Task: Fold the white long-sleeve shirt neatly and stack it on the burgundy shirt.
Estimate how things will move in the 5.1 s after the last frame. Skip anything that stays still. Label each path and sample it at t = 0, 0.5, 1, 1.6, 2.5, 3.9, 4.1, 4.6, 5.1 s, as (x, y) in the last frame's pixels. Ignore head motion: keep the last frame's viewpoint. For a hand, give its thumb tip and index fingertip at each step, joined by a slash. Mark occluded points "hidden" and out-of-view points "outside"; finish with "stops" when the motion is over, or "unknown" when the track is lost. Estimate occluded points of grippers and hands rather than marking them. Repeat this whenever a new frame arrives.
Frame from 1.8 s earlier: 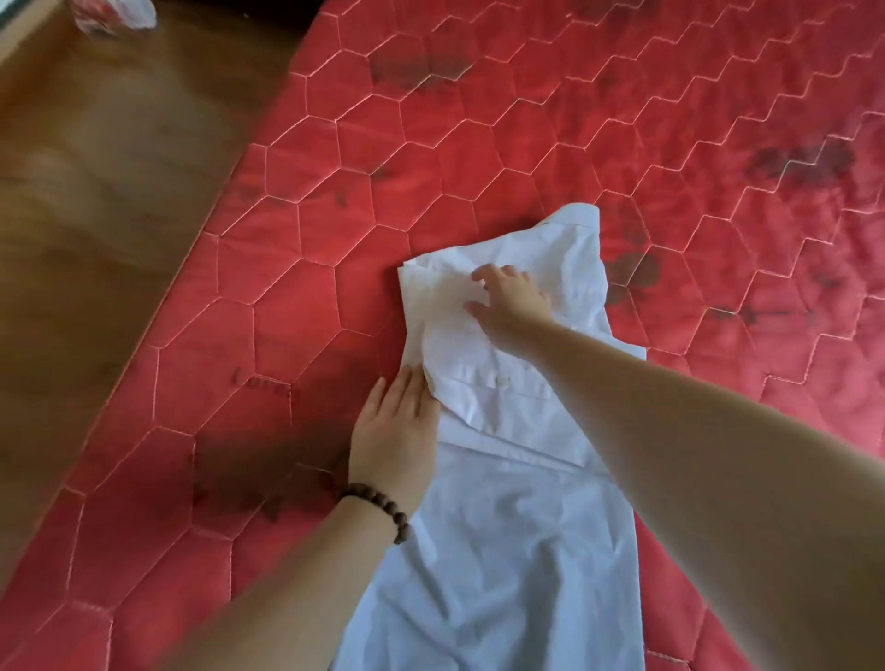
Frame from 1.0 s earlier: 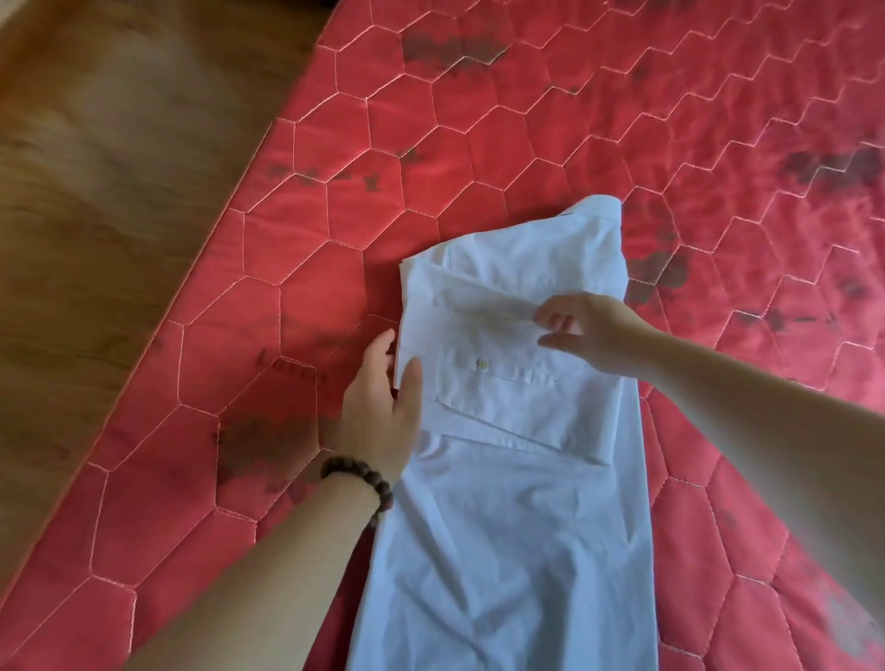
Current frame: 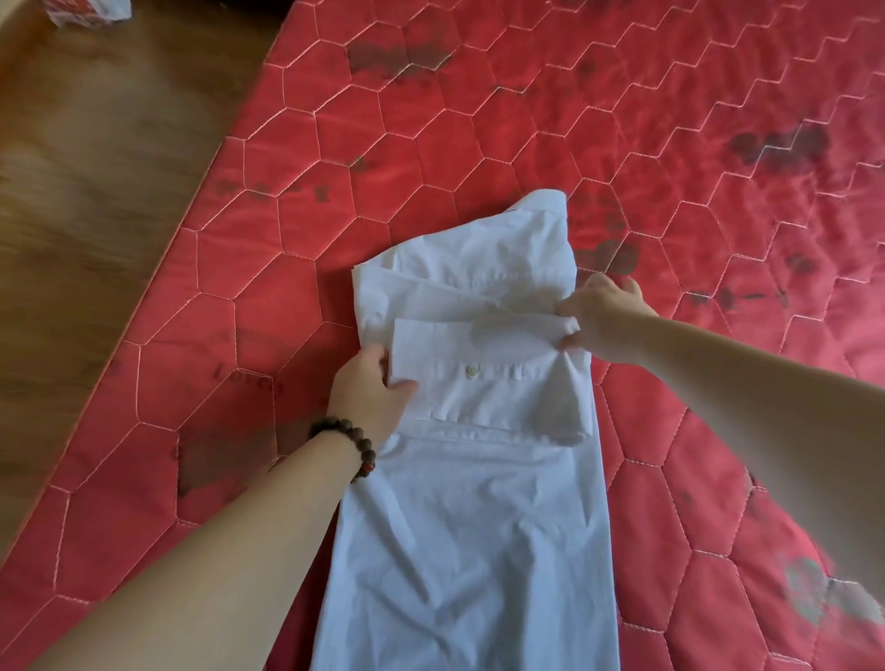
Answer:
white long-sleeve shirt: (473, 443) (475, 444) (469, 480) (470, 570) (469, 600) (445, 668) outside (448, 578) (443, 540)
left hand: (408, 380)/(394, 370) (447, 385)/(442, 343) (442, 491)/(436, 438) outside/(415, 628) outside outside (299, 627)/(308, 600) (319, 449)/(301, 482) (316, 391)/(317, 405)
right hand: (556, 339)/(557, 316) (492, 378)/(511, 327) (482, 476)/(489, 424) outside/(506, 634) outside outside/(541, 662) (598, 631)/(588, 616) (558, 430)/(554, 436) (546, 370)/(559, 392)

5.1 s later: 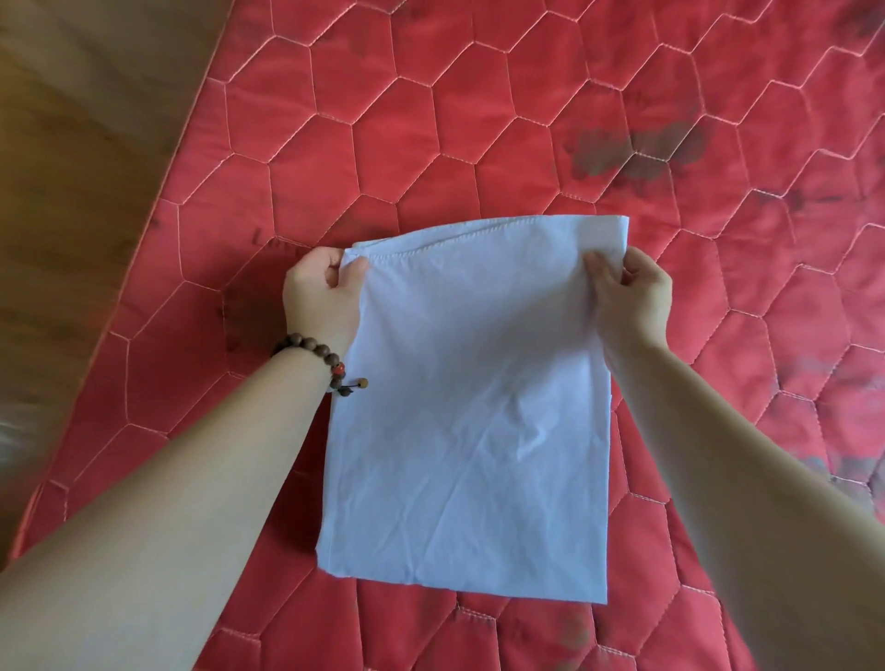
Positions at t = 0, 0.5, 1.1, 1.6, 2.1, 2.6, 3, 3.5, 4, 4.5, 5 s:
white long-sleeve shirt: (473, 408) (475, 410) (473, 405) (471, 409) (483, 429) (485, 458) (477, 468) (795, 286) (611, 382) (480, 464) (479, 453)
left hand: (356, 262)/(356, 276) (460, 339)/(459, 297) (437, 443)/(435, 387) (423, 490)/(434, 424) (471, 560)/(457, 488) (549, 448)/(626, 390) (529, 409)/(516, 379) (709, 152)/(712, 164) (468, 369)/(501, 362) (301, 360)/(331, 330) (348, 319)/(322, 255)
right hand: (591, 259)/(603, 280) (477, 321)/(477, 283) (457, 436)/(460, 388) (463, 502)/(481, 440) (502, 551)/(504, 488) (557, 465)/(633, 420) (563, 465)/(602, 500) outside (648, 550)/(634, 499) (387, 569)/(410, 522) (533, 361)/(576, 285)

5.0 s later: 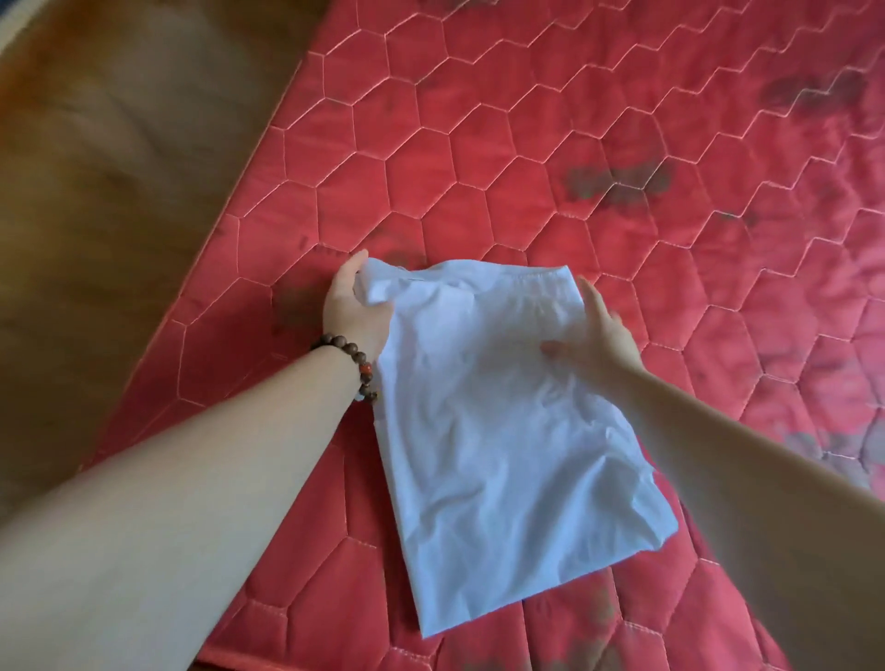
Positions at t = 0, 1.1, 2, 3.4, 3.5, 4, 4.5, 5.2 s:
white long-sleeve shirt: (498, 429) (505, 391) stops
left hand: (382, 303)/(362, 251) (480, 344)/(474, 297) (452, 481)/(450, 415) (412, 361)/(401, 390) (400, 363)/(380, 362) (463, 367)/(467, 319) (465, 376)/(462, 313) (475, 362)/(465, 304)
right hand: (543, 346)/(575, 280) (556, 352)/(572, 315) (563, 488)/(565, 429) (610, 403)/(614, 430) (611, 396)/(629, 414) (476, 371)/(479, 327) (548, 378)/(582, 343) (595, 338)/(609, 334)

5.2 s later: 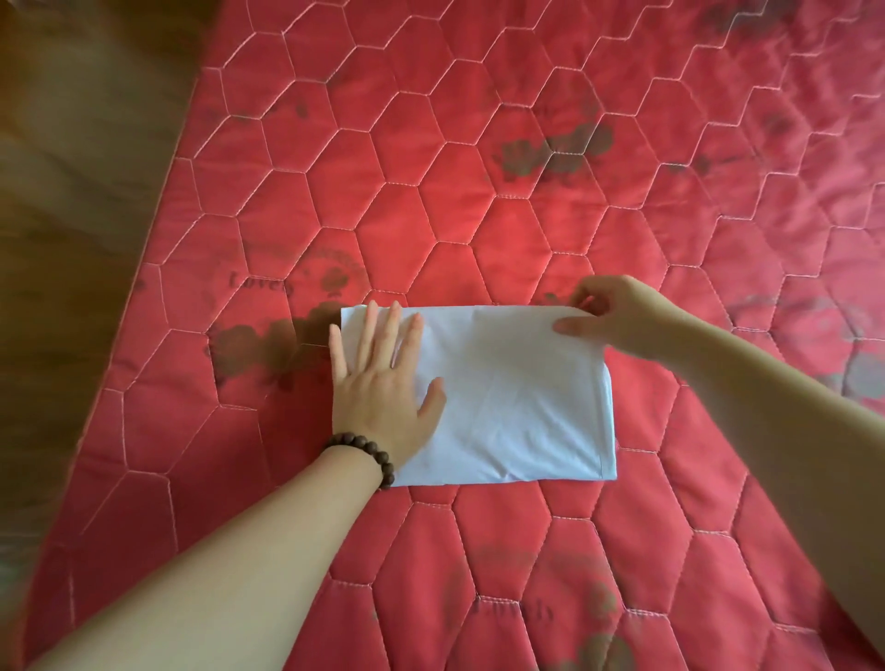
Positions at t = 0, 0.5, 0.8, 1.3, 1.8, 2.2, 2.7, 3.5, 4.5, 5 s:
white long-sleeve shirt: (473, 394) (481, 405) (478, 409) (477, 408) (477, 418) (527, 516) outside outside outside outside
folded burgundy shirt: outside outside outside outside outside outside outside outside (812, 564) outside
left hand: (431, 376)/(411, 315) (443, 408)/(437, 346) (450, 417)/(448, 360) (435, 396)/(434, 335) (414, 403)/(403, 352) (458, 481)/(451, 425) outside outside outside outside
right hand: (553, 326)/(566, 319) (560, 349)/(577, 362) (551, 359)/(580, 337) (521, 407)/(543, 359) (539, 426)/(566, 377) (604, 535)/(614, 486) outside outside outside outside

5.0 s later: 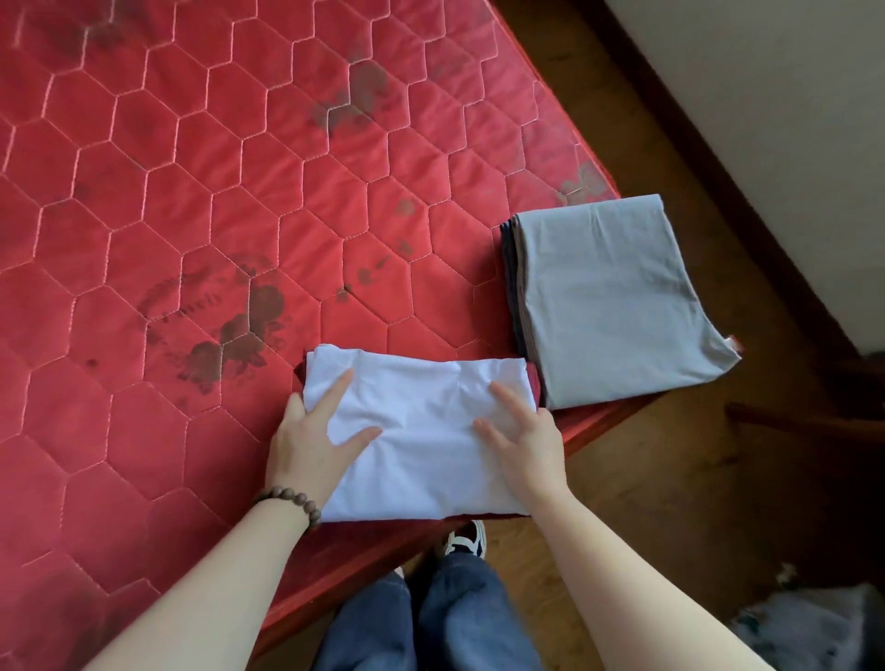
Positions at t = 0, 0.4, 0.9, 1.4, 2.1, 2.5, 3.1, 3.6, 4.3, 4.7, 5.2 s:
white long-sleeve shirt: (419, 436) (585, 361) (624, 310) (617, 306) (613, 302) (629, 285) (615, 295) (602, 302) (609, 302) (605, 316) (603, 318)
folded burgundy shirt: (426, 440) (559, 369) (593, 326) (596, 323) (601, 309) (619, 293) (619, 293) (619, 293) (620, 297) (616, 310) (613, 311)
left hand: (379, 427)/(347, 368) (542, 322)/(559, 245) (603, 270)/(635, 222) (596, 273)/(600, 217) (565, 360)/(601, 299) (591, 285)/(610, 283) (577, 272)/(591, 228) (572, 287)/(571, 238) (568, 288)/(572, 243) (554, 301)/(570, 256) (558, 299)/(551, 252)
right hand: (476, 417)/(491, 380) (645, 392)/(687, 373) (634, 361)/(677, 371) (644, 345)/(682, 327) (641, 382)/(652, 317) (667, 356)/(665, 311) (594, 279)/(606, 242) (623, 298)/(634, 266) (662, 301)/(685, 269) (658, 316)/(683, 278) (661, 310)/(678, 278)

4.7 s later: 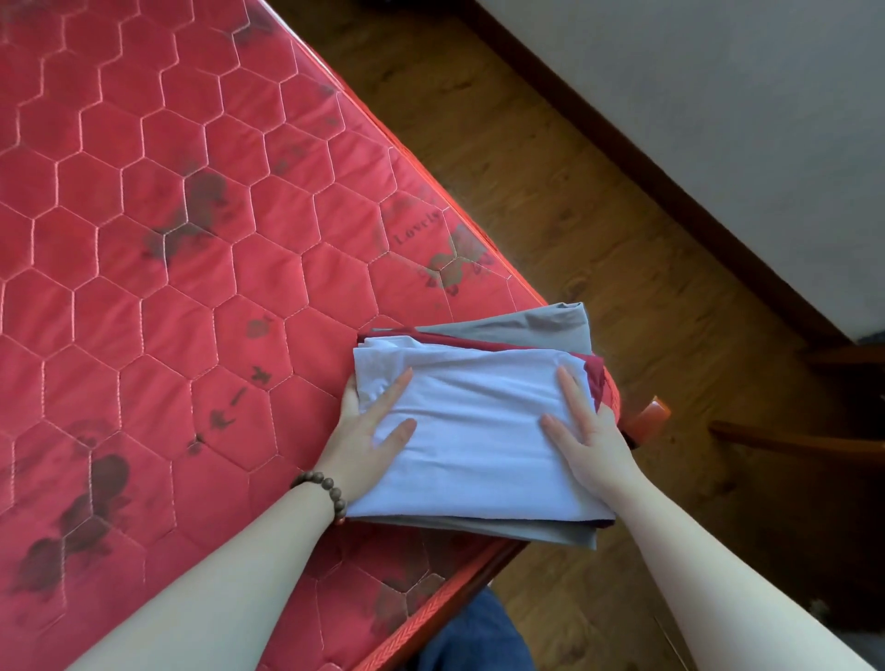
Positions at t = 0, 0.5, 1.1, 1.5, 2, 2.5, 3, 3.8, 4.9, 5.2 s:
white long-sleeve shirt: (474, 432) (473, 433) (472, 434) (478, 455) (760, 528) outside outside outside outside outside
folded burgundy shirt: (481, 426) (479, 427) (479, 432) (486, 453) outside hidden hidden outside outside outside
pile of folded grey and dark trousers: (477, 429) (475, 430) (475, 436) (481, 456) outside hidden hidden outside outside outside
left hand: (415, 421)/(415, 373) (418, 420)/(402, 365) (414, 427)/(399, 364) (414, 439)/(392, 370) (517, 470)/(479, 134) unknown
right hand: (542, 413)/(559, 366) (540, 409)/(558, 363) (538, 416)/(557, 369) (563, 428)/(586, 375) outside outside outside outside outside outside

